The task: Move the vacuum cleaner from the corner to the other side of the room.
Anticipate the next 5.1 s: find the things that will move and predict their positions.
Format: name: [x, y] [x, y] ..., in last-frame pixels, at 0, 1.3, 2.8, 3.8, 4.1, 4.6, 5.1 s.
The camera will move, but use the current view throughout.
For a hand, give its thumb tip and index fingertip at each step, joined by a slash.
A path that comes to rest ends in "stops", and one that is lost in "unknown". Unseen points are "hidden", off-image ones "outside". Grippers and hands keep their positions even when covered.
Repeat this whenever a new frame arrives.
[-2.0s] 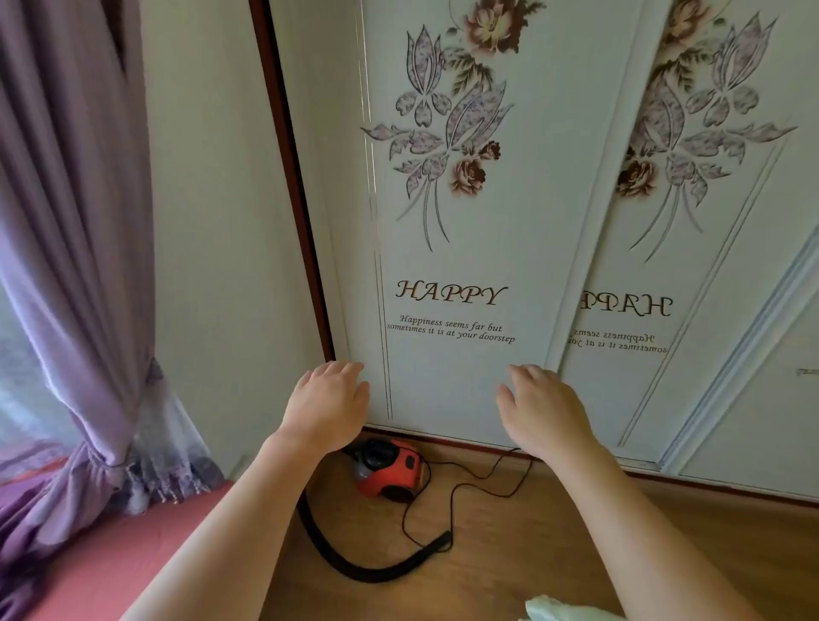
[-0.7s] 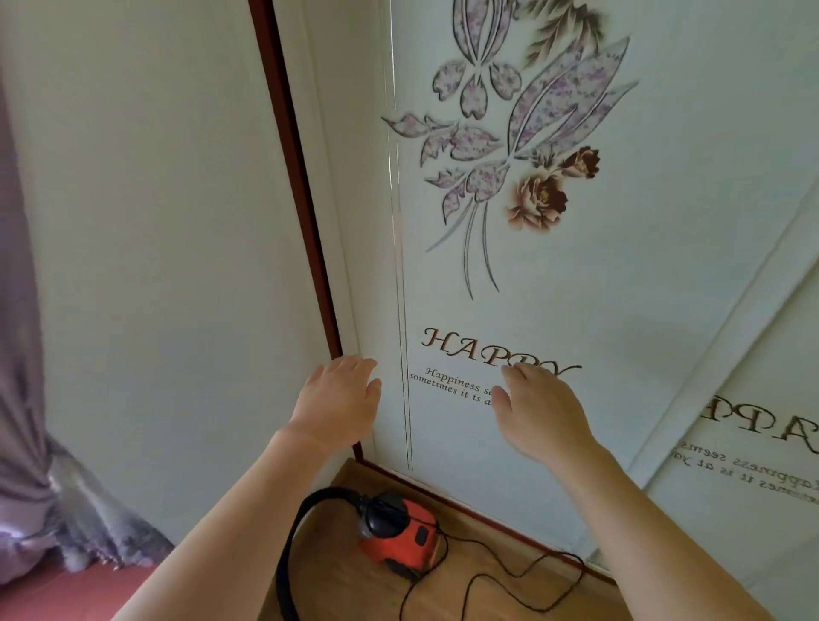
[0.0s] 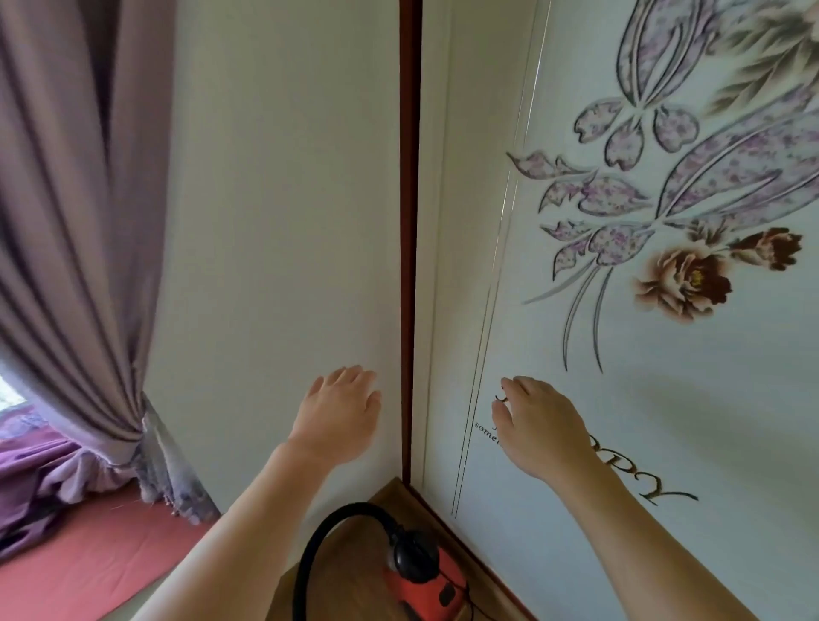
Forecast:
left hand: [374, 387]/[374, 367] [321, 424]/[302, 412] [342, 575]/[338, 587] [352, 590]/[341, 577] [350, 592]/[338, 576] [332, 590]/[314, 569] [312, 598]/[286, 583]
right hand: [499, 398]/[503, 383] [417, 390]/[415, 384] [406, 527]/[405, 519] [411, 541]/[414, 538] [411, 540]/[415, 544] stops

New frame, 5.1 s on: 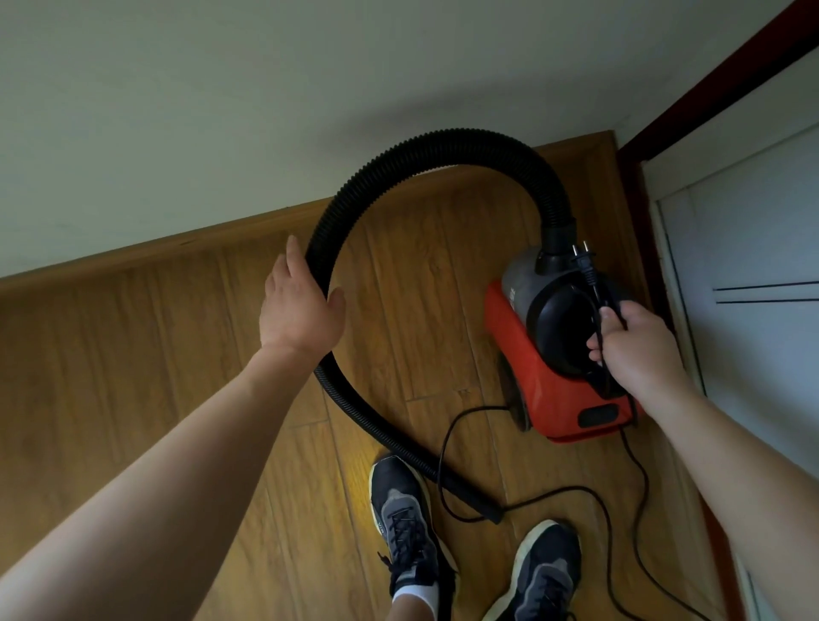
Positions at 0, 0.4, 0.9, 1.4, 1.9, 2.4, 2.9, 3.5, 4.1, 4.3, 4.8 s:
red and black vacuum cleaner with hose: [561, 348] [560, 348] [564, 352] [582, 365] [675, 475] hidden hidden hidden hidden hidden hidden
black power plug with cord: [584, 262] [586, 264] [593, 261] [639, 252] outside hidden hidden hidden hidden hidden hidden
left hand: [338, 287]/[290, 233] [342, 295]/[315, 255] [374, 316]/[339, 290] [396, 343]/[353, 311] outside unknown
right hand: [606, 308]/[590, 314] [607, 308]/[587, 318] [605, 307]/[582, 329] [644, 316]/[613, 339] outside/[784, 497] unknown

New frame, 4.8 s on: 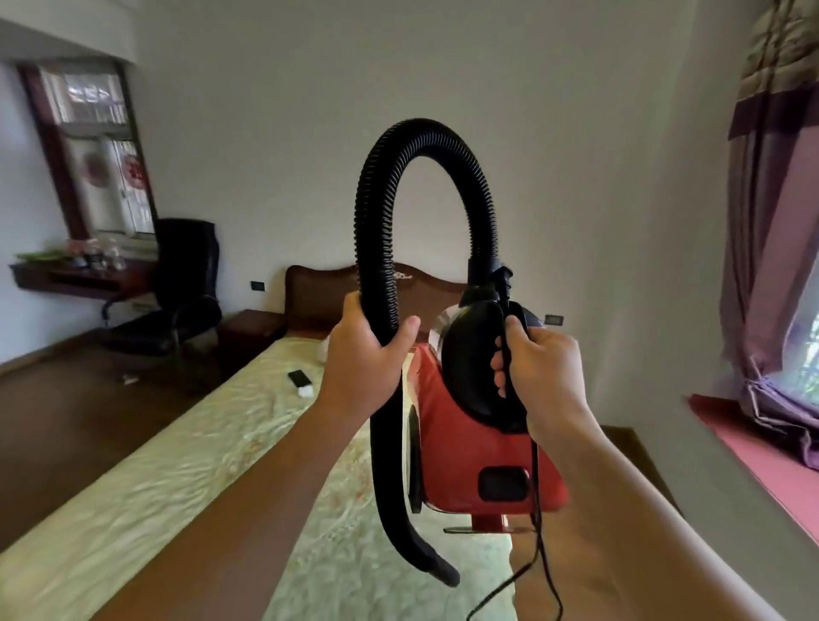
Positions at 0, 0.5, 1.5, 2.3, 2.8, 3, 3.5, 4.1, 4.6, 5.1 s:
red and black vacuum cleaner with hose: [485, 408] [185, 424] outside outside outside outside outside outside outside outside
black power plug with cord: [503, 278] [198, 290] outside outside outside outside outside outside outside outside
left hand: [413, 315]/[387, 308] [94, 328]/[61, 316] outside outside outside outside outside outside outside outside
right hand: [511, 316]/[494, 343] [216, 326]/[197, 359] outside outside outside outside outside outside outside outside

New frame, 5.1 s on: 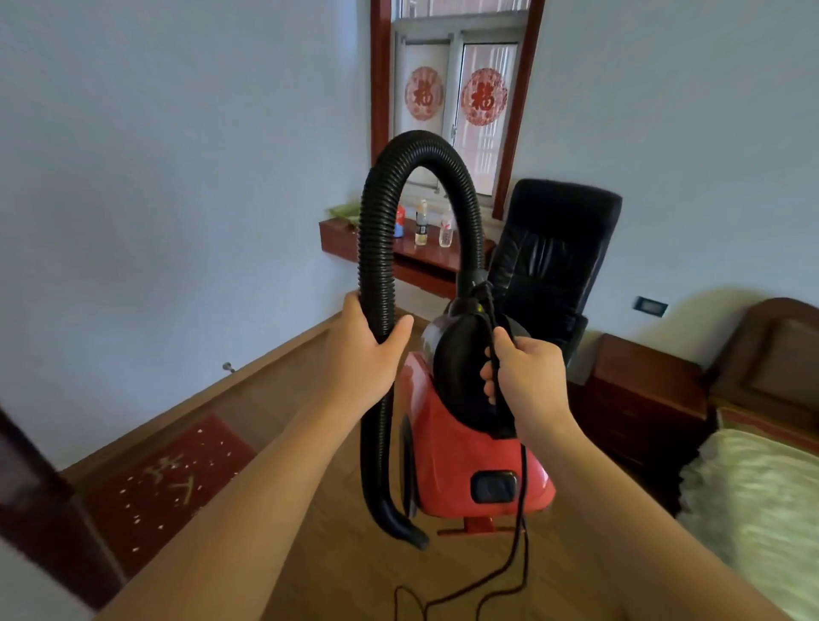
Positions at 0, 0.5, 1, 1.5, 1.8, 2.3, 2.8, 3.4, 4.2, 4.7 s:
red and black vacuum cleaner with hose: [475, 415] [479, 328] [459, 295] [412, 294] [404, 289] [396, 297] [361, 328] [339, 363] [333, 384] [320, 390]
black power plug with cord: [485, 292] [479, 245] [447, 231] [399, 246] [387, 244] [373, 262] [344, 308] [326, 345] [321, 371] [312, 379]
left hand: [406, 314]/[385, 307] [431, 256]/[413, 250] [412, 247]/[398, 248] [370, 257]/[360, 257] [363, 256]/[351, 257] [355, 275]/[345, 278] [327, 321]/[323, 323] [312, 363]/[305, 366] [302, 386]/[299, 388] [294, 398]/[290, 399]
right hand: [499, 329]/[482, 357] [487, 267]/[480, 285] [456, 250]/[453, 262] [409, 260]/[406, 272] [399, 258]/[396, 270] [384, 273]/[384, 283] [355, 316]/[357, 326] [336, 352]/[338, 360] [330, 376]/[331, 384] [321, 385]/[321, 391]

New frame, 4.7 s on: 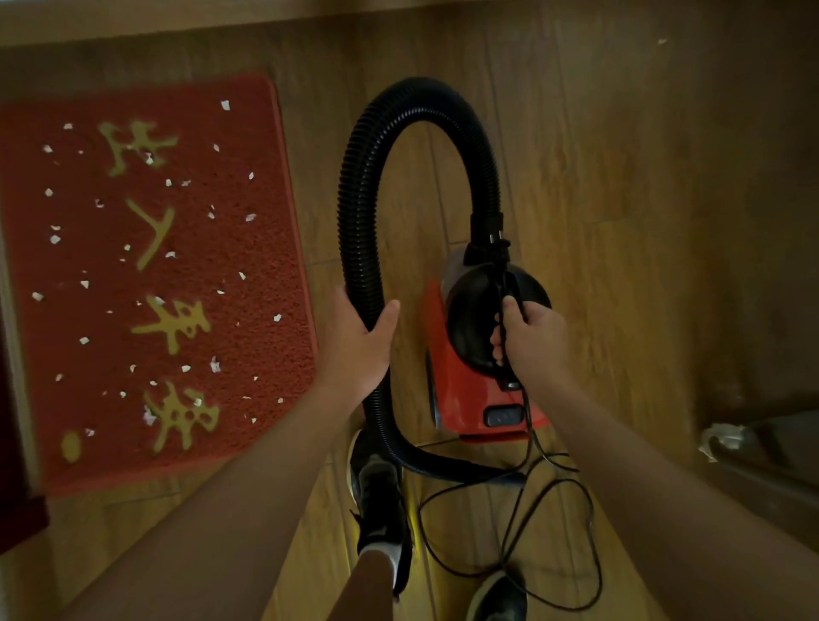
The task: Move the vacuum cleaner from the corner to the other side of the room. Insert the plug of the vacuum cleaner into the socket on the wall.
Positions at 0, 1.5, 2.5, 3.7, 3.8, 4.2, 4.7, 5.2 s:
red and black vacuum cleaner with hose: [488, 346] [492, 370] [498, 370] [504, 374] stops
black power plug with cord: [500, 251] [522, 301] [520, 298] [623, 414] [646, 429] [715, 491] outside outside
left hand: [394, 297]/[380, 295] [426, 358]/[409, 346] [420, 376]/[404, 362] [568, 535]/[554, 489] [600, 562]/[592, 518] outside outside outside
right hand: [509, 297]/[494, 323] [527, 346]/[512, 365] [519, 306]/[522, 312] [613, 438]/[606, 437] [633, 455]/[623, 454] [705, 529]/[692, 522] outside outside

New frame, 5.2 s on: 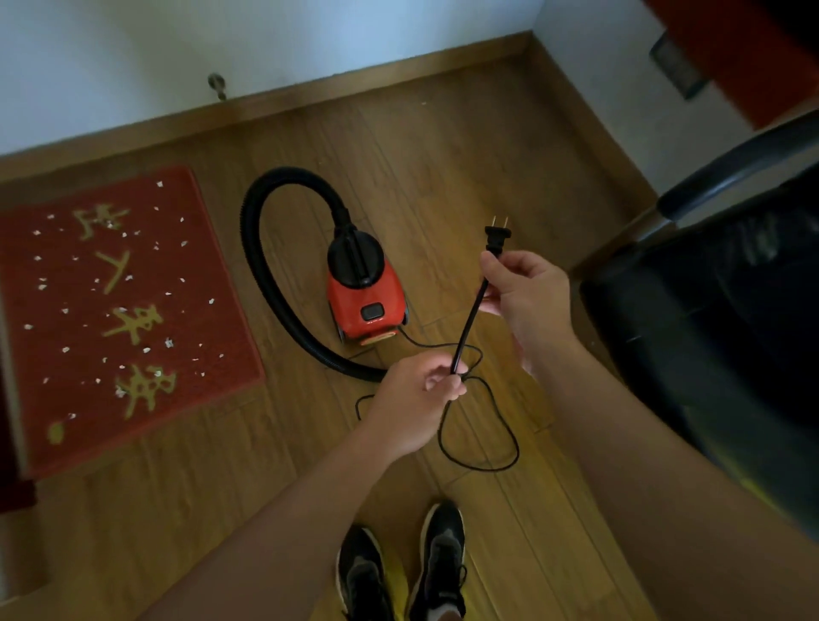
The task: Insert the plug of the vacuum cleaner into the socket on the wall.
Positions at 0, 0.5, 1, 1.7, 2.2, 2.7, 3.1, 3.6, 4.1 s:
black power plug with cord: [496, 238] outside hidden hidden hidden hidden hidden hidden hidden
left hand: [455, 374]/[468, 371] [684, 488]/[721, 501] unknown
right hand: [482, 258]/[484, 263] outside unknown

